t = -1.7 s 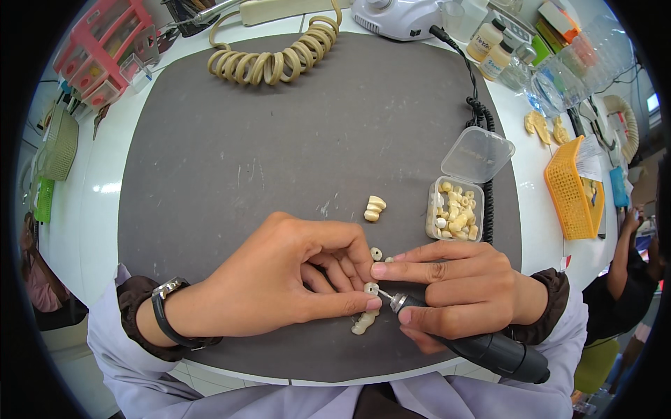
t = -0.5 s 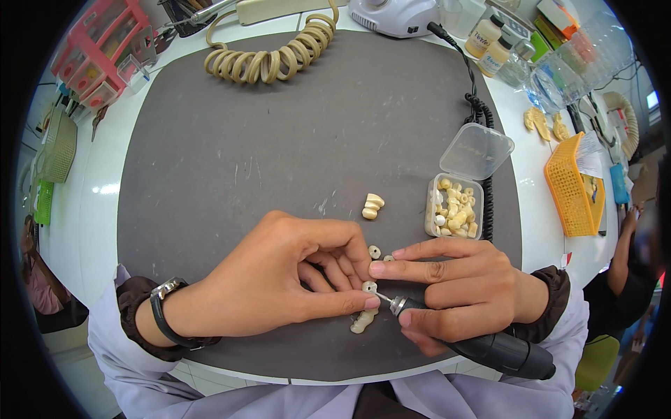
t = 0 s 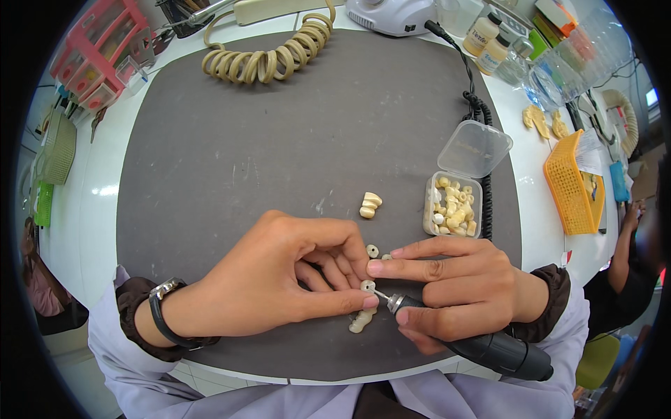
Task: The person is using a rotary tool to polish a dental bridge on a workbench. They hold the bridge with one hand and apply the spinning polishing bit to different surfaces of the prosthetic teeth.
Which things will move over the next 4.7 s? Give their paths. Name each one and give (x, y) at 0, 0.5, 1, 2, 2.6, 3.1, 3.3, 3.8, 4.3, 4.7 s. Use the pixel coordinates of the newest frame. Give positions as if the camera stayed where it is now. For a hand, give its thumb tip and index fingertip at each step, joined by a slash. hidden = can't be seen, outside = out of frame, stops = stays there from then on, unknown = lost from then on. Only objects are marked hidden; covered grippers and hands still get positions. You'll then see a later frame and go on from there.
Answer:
right hand: (402, 331)/(408, 317) (402, 330)/(411, 316) (400, 332)/(410, 317) (403, 327)/(411, 317) (404, 318)/(410, 315) (401, 328)/(409, 316) (401, 320)/(410, 317) (401, 323)/(410, 317) (402, 322)/(409, 315) (401, 314)/(415, 316)

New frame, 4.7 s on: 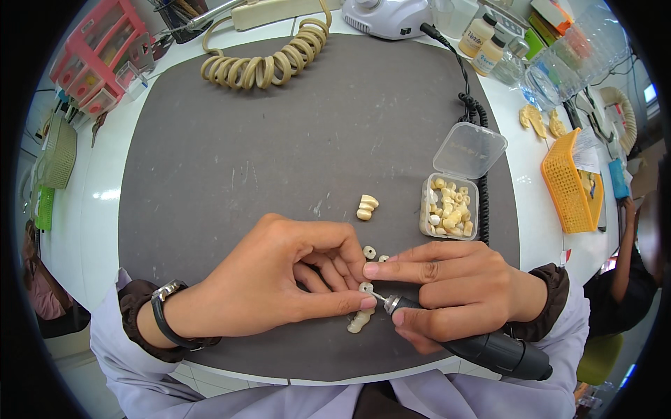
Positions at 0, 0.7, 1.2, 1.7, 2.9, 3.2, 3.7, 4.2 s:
right hand: (399, 314)/(413, 316) (400, 327)/(409, 317) (400, 325)/(407, 319) (401, 330)/(410, 320) (403, 317)/(404, 320) (403, 321)/(404, 319) (401, 329)/(410, 319) (401, 332)/(410, 321)

